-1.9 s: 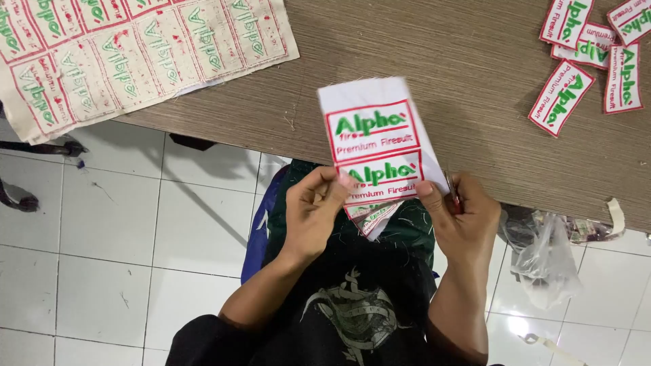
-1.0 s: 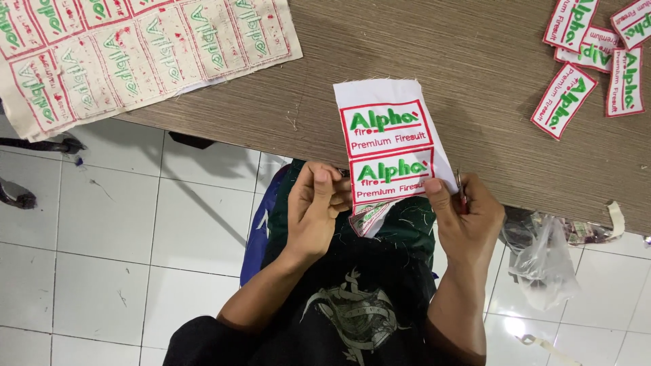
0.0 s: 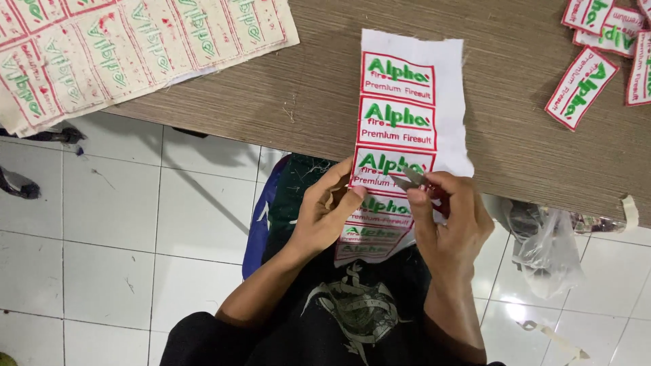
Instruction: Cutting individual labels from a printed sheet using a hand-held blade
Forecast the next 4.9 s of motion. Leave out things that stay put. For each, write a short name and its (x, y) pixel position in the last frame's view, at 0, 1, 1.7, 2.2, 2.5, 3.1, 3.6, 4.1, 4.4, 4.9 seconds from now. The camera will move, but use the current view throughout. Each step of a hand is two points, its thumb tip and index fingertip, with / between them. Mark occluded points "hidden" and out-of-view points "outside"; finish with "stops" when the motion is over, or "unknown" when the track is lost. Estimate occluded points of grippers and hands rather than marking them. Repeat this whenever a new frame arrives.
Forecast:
white fabric strip of Alpha labels: (399, 178) (400, 237) (403, 243) (412, 187) (403, 192) (409, 194) (411, 194) (406, 194) (409, 191) (401, 194)
red-handled thread snips: (425, 187) (418, 201) (421, 217) (482, 210) (443, 206) (450, 213) (448, 210) (475, 209) (524, 242) (514, 231)
left hand: (367, 186)/(369, 158) (375, 217)/(386, 212) (382, 224)/(388, 218) (374, 201)/(373, 188) (387, 217)/(394, 187) (393, 222)/(394, 182) (394, 213)/(395, 184) (393, 202)/(397, 177) (396, 199)/(400, 187) (392, 193)/(398, 197)
right hand: (416, 186)/(431, 178) (407, 203)/(422, 194) (410, 218)/(424, 208) (477, 226)/(491, 194) (420, 206)/(450, 195) (429, 207)/(458, 201) (432, 208)/(459, 199) (439, 205)/(458, 220) (524, 208)/(508, 219) (497, 199)/(474, 213)

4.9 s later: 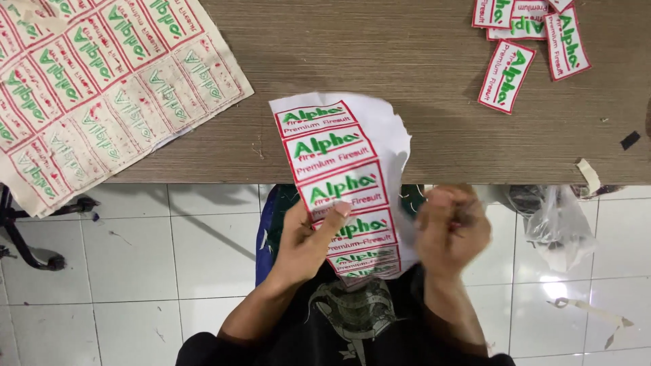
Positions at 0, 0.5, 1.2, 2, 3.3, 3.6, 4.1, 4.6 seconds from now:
white fabric strip of Alpha labels: (356, 201) (359, 205) (363, 211) (363, 215) (362, 218) (362, 217) (355, 223) (359, 224)
red-handled thread snips: (463, 213) (425, 205) (421, 208) (425, 216) (421, 228) (421, 225) (413, 231) (416, 233)
left hand: (347, 203)/(354, 205) (358, 221)/(358, 206) (359, 230)/(361, 217) (359, 236)/(360, 227) (360, 242)/(364, 234) (361, 241)/(361, 230) (353, 250)/(361, 222) (356, 250)/(361, 220)
right hand: (442, 188)/(429, 204) (415, 209)/(435, 192) (410, 209)/(432, 200) (417, 222)/(438, 206) (407, 229)/(438, 227) (407, 228)/(434, 220) (409, 229)/(420, 224) (406, 242)/(430, 228)

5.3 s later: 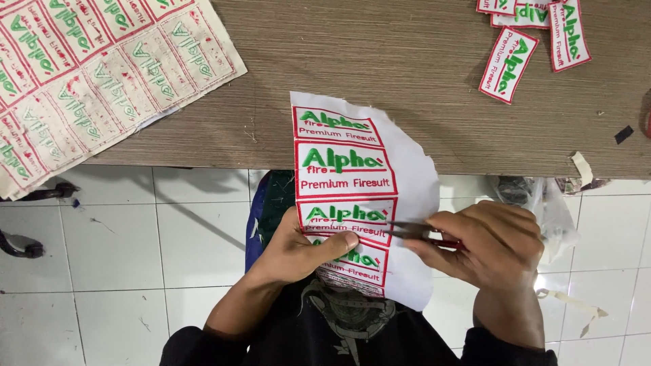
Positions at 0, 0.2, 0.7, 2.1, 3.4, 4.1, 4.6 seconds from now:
white fabric strip of Alpha labels: (358, 216) (359, 216) (363, 214) (354, 205) (341, 185) (342, 186) (340, 192)
red-handled thread snips: (419, 233) (424, 224) (431, 261) (431, 214) (398, 194) (399, 195) (395, 191)
left hand: (354, 236)/(361, 215) (354, 237)/(359, 218) (357, 231)/(365, 212) (345, 219)/(347, 212) (343, 205)/(332, 176) (346, 205)/(339, 174) (344, 212)/(339, 177)
right hand: (404, 240)/(432, 221) (410, 231)/(438, 217) (417, 275)/(433, 239) (428, 228)/(443, 207) (376, 195)/(405, 187) (383, 196)/(410, 189) (385, 194)/(407, 182)

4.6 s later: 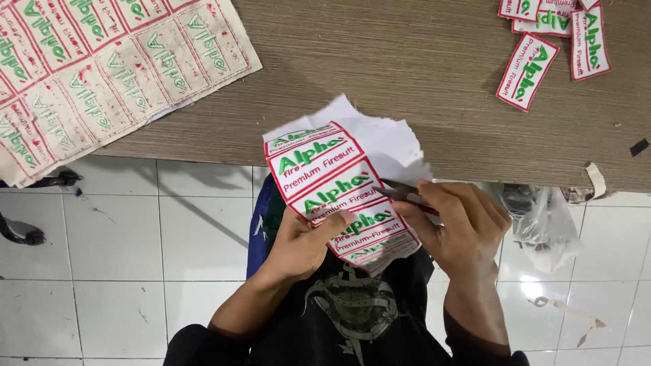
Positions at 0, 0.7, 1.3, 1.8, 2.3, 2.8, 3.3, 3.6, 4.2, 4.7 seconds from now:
white fabric strip of Alpha labels: (352, 193) (355, 197) (362, 193) (364, 192) (362, 187) (370, 182) (378, 181) (376, 181) (375, 185) (380, 187)
red-handled thread snips: (409, 194) (418, 198) (406, 219) (405, 221) (417, 237) (426, 213) (403, 216) (399, 217) (397, 216) (405, 213)
left hand: (355, 214)/(351, 177) (356, 216)/(355, 184) (362, 210)/(363, 193) (353, 206)/(357, 189) (348, 191)/(354, 184) (366, 227)/(366, 198) (357, 217)/(360, 194) (351, 219)/(355, 199) stops
right hand: (399, 197)/(421, 186) (405, 199)/(420, 194) (397, 217)/(419, 213) (391, 232)/(423, 223) (410, 246)/(430, 225) (403, 204)/(414, 213) (394, 220)/(418, 214) (389, 222)/(416, 215) (390, 217)/(412, 210) (399, 214)/(423, 208)

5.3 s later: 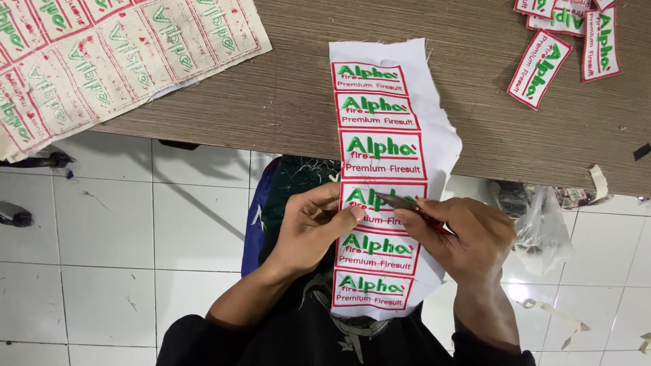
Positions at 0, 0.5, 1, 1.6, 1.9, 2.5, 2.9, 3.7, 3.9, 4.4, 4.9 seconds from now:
white fabric strip of Alpha labels: (391, 179) (398, 171) (383, 144) (383, 142) (389, 152) (391, 156) (390, 155) (392, 166) (385, 158) (389, 163) (393, 164)
red-handled thread snips: (410, 206) (486, 159) (406, 194) (404, 189) (420, 207) (405, 196) (401, 197) (376, 204) (429, 223) (394, 199) (429, 195)
left hand: (363, 209)/(367, 188) (378, 230)/(378, 181) (367, 201)/(366, 169) (369, 194)/(370, 169) (374, 194)/(374, 175) (369, 192)/(362, 161) (373, 195)/(365, 165) (363, 197)/(361, 165) (362, 188)/(357, 160) (361, 194)/(352, 160) (363, 194)/(354, 165)
right hand: (403, 205)/(423, 203) (534, 173)/(478, 159) (390, 196)/(408, 188) (391, 191)/(407, 187) (408, 211)/(416, 192) (393, 200)/(417, 192) (389, 202)/(412, 194) (386, 193)/(381, 198) (446, 270)/(417, 238) (380, 197)/(401, 196) (413, 198)/(429, 197)

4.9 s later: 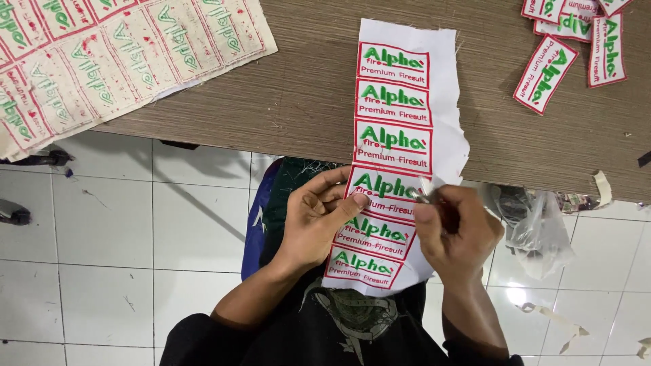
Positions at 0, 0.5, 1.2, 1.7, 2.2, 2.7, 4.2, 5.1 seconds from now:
white fabric strip of Alpha labels: (399, 168) (401, 170) (414, 173) (415, 175) (417, 174) (424, 185) (416, 170) (413, 172)
red-handled thread snips: (435, 200) (466, 195) (413, 203) (407, 199) (422, 195) (402, 223) (413, 209) (406, 208)
left hand: (368, 198)/(359, 168) (368, 199)/(363, 176) (372, 207)/(373, 179) (372, 208)/(374, 182) (376, 228)/(374, 185) (366, 225)/(364, 183) (369, 215)/(373, 188) (373, 217)/(374, 195)
right hand: (419, 203)/(435, 201) (421, 202)/(457, 182) (392, 209)/(422, 194) (394, 201)/(416, 189) (414, 200)/(437, 185) (388, 219)/(412, 213) (398, 215)/(424, 209) (395, 211)/(419, 201)

